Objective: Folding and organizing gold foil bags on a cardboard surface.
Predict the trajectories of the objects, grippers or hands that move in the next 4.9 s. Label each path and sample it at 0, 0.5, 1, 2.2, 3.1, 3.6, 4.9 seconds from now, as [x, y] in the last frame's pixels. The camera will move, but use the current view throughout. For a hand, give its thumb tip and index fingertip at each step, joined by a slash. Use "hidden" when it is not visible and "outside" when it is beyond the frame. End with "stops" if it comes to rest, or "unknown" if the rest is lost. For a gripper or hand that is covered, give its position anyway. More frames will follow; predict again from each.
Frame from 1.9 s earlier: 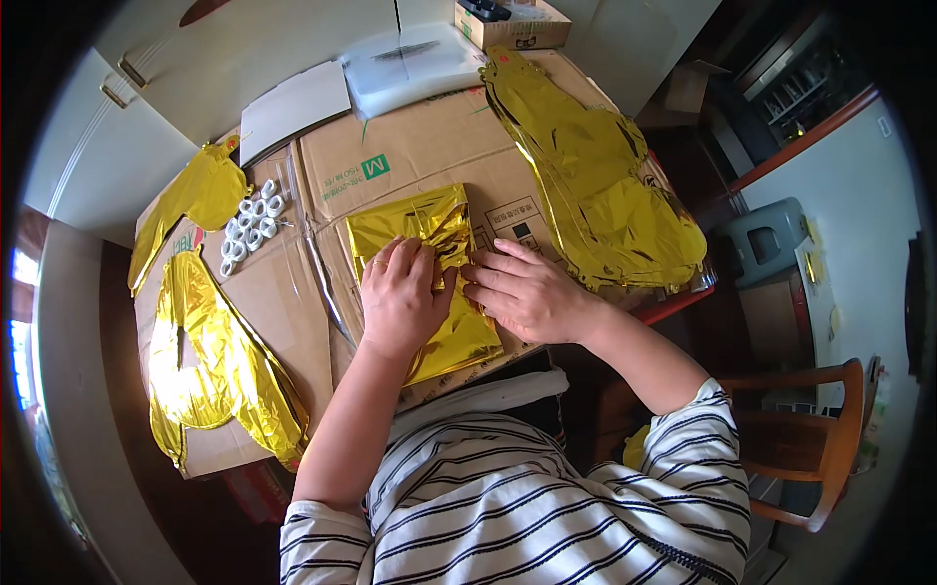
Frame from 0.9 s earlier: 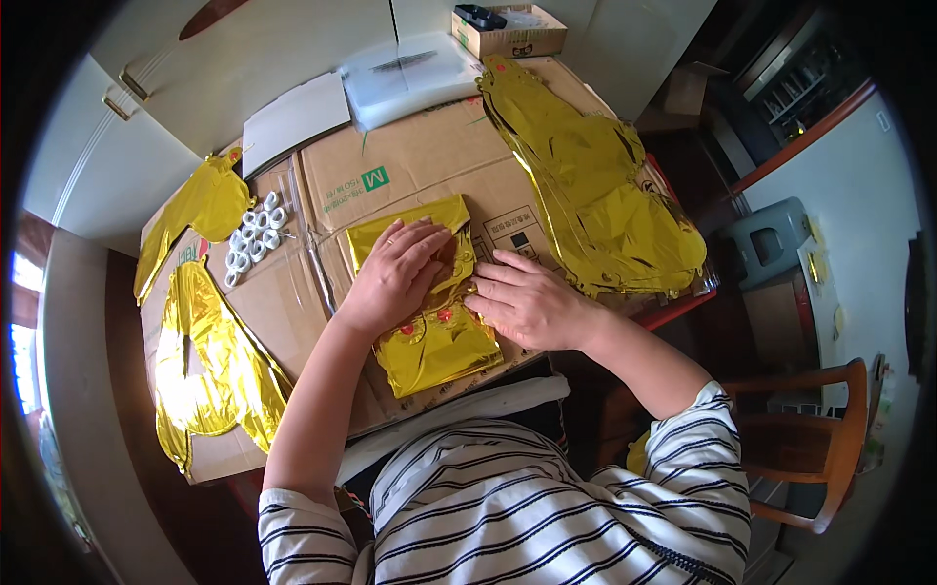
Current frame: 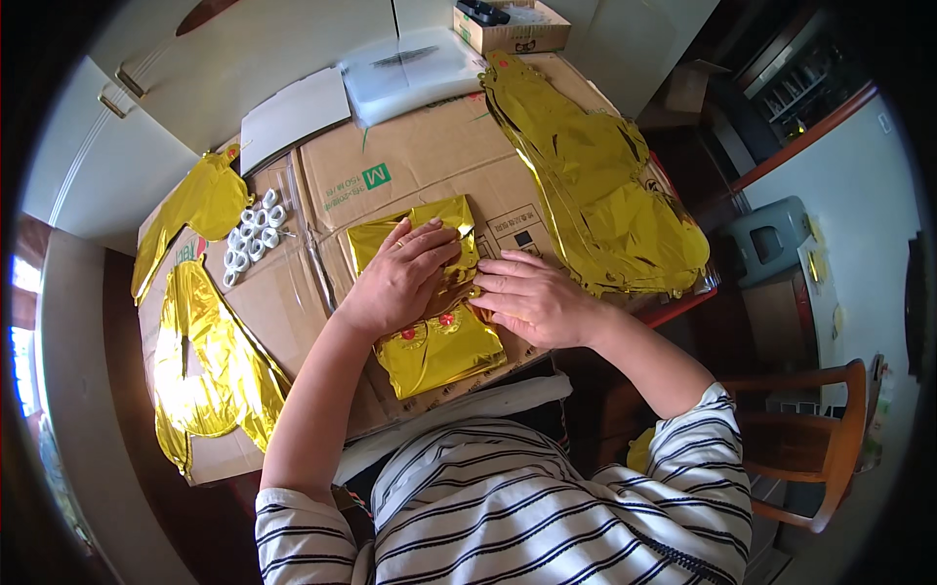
folded gold foil bag: [429, 295] [429, 297] [426, 300] [433, 300] [426, 304] [428, 305] [421, 316]
left hand: [435, 270]/[456, 245] [440, 272]/[456, 249] [440, 272]/[457, 248] [393, 283]/[370, 232] [396, 290]/[369, 234] [394, 291]/[374, 236] [360, 268]/[353, 243]
right hand: [493, 317]/[475, 298] [498, 326]/[482, 307] [524, 380]/[506, 358] [472, 261]/[463, 237] [460, 294]/[450, 231] [491, 341]/[482, 320] [460, 244]/[460, 224]

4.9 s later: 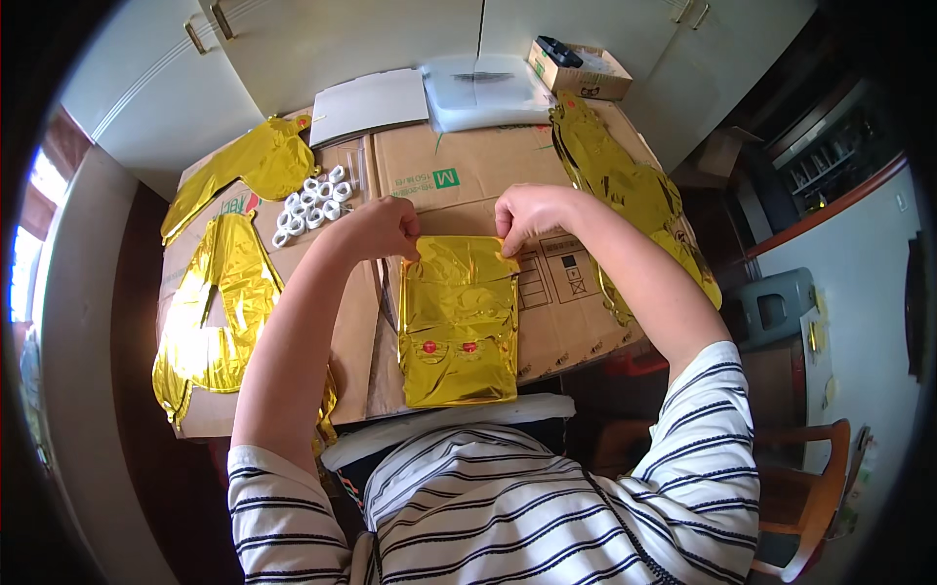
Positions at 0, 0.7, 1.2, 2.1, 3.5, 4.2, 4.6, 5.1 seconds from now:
folded gold foil bag: [460, 316] [456, 309] [462, 289] [466, 297] [465, 284] [476, 278] stops
left hand: [412, 258]/[408, 235] [421, 251]/[419, 230] [417, 235]/[433, 238] [402, 211]/[414, 219] [388, 202]/[406, 201] [399, 243]/[433, 236] [429, 280]/[444, 272] [424, 277]/[434, 269]
right hand: [508, 257]/[510, 239] [506, 254]/[513, 244] [505, 224]/[506, 217] [512, 207]/[502, 221] [514, 293]/[499, 287] [514, 277]/[506, 280] [521, 277]/[512, 280] [521, 285]/[511, 279]

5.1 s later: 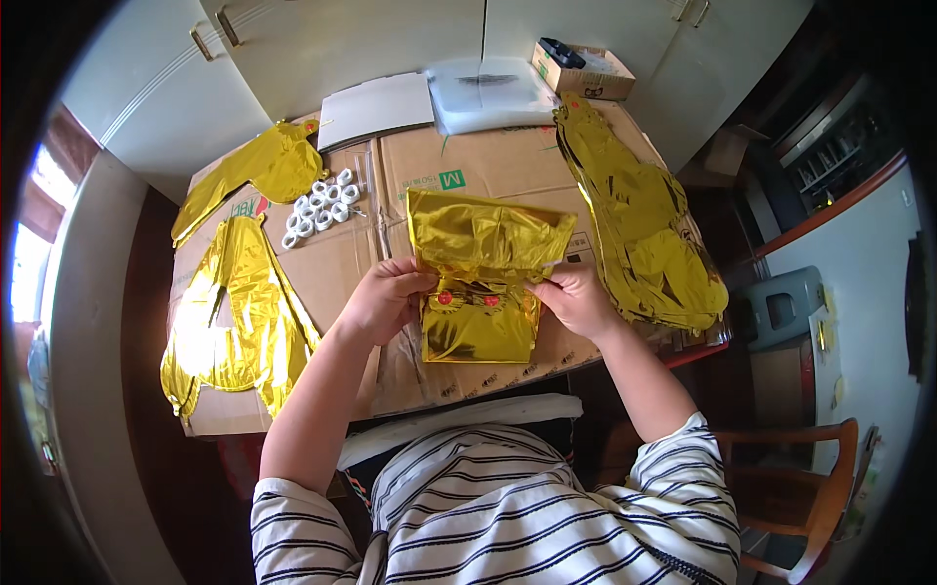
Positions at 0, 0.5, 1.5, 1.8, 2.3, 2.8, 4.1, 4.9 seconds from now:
folded gold foil bag: [485, 278] [475, 276] [470, 285] [471, 296] [458, 316] [467, 311] [485, 320] [482, 325]
left hand: [431, 277]/[440, 269] [428, 273]/[432, 267] [420, 260]/[424, 259] [419, 261]/[426, 256] [415, 267]/[423, 259] [415, 270]/[425, 251] [452, 309]/[435, 259] unknown
right hand: [526, 285]/[516, 278] [524, 286]/[520, 288] [526, 263]/[508, 258] [526, 263]/[507, 253] [535, 282]/[506, 278] [510, 280]/[502, 274] [523, 288]/[506, 259] [512, 338]/[513, 273]

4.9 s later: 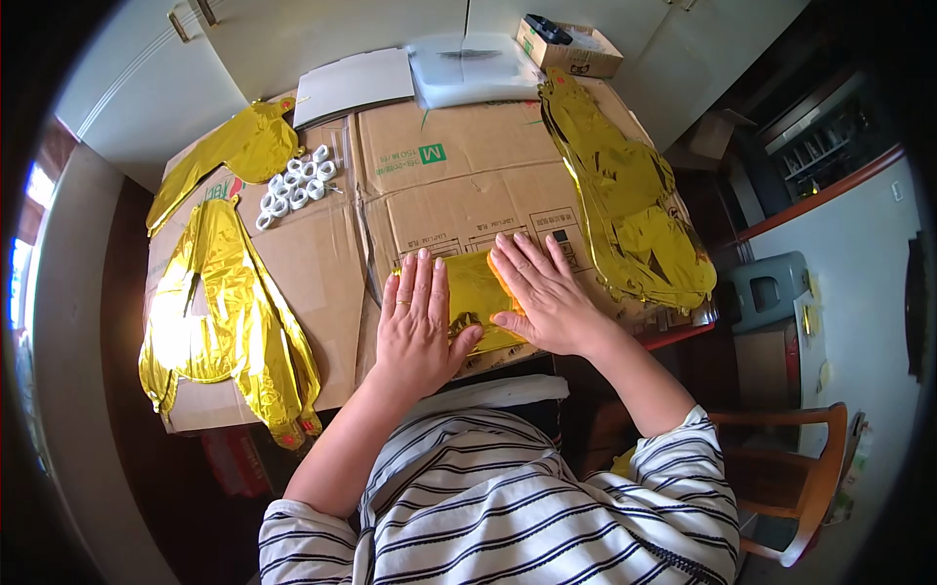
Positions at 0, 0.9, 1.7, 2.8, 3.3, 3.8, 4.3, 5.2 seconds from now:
right hand: [496, 317]/[497, 249] [515, 361]/[513, 293] unknown

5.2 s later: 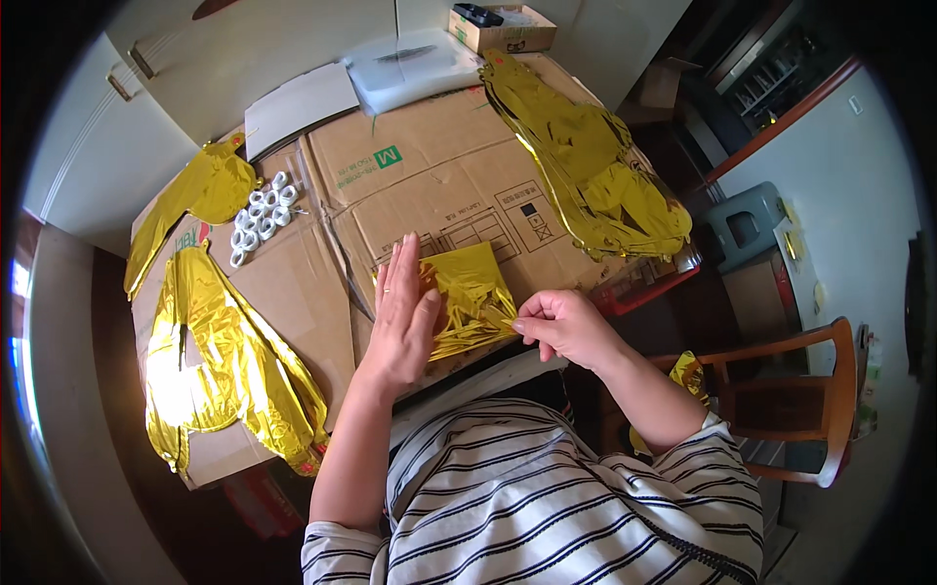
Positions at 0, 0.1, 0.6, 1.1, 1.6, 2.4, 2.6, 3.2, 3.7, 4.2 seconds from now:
left hand: [430, 294]/[409, 238] [415, 290]/[401, 238] [450, 320]/[445, 274] [452, 329]/[437, 277] [401, 311]/[394, 258] [385, 300]/[365, 249] [412, 313]/[389, 258] [467, 328]/[424, 271] [460, 344]/[430, 281] [428, 390]/[433, 330]
right hand: [514, 322]/[516, 324] [513, 323]/[516, 324] [513, 333]/[517, 338] [512, 341]/[513, 346] [517, 335]/[516, 341] [523, 329]/[520, 334] [521, 329]/[519, 334] [537, 290]/[533, 285] [491, 264]/[477, 251] [530, 343]/[503, 318]

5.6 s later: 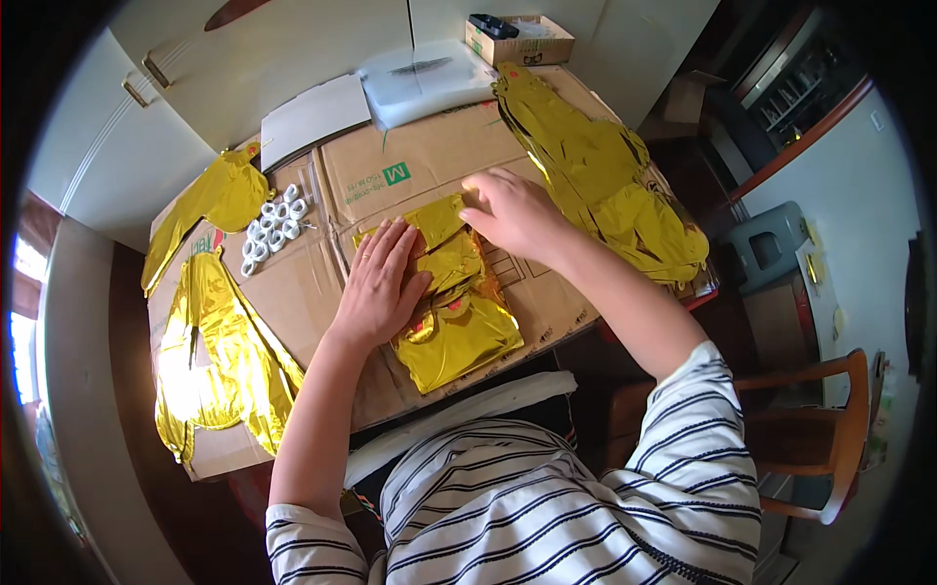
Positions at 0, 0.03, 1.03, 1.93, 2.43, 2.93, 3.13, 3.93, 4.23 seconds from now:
left hand: [423, 273]/[411, 224] [422, 275]/[412, 228] [425, 277]/[415, 230] [426, 278]/[417, 230] [418, 276]/[417, 234] [458, 259]/[457, 215] [458, 273]/[466, 233] [365, 269]/[385, 230] [350, 242]/[369, 211]
right hand: [473, 213]/[477, 198] [479, 221]/[480, 204] [497, 303]/[489, 262] [503, 310]/[492, 272] [491, 292]/[481, 269] [471, 202]/[465, 194] [480, 213]/[463, 206] [470, 227]/[459, 218] [450, 201]/[452, 200]

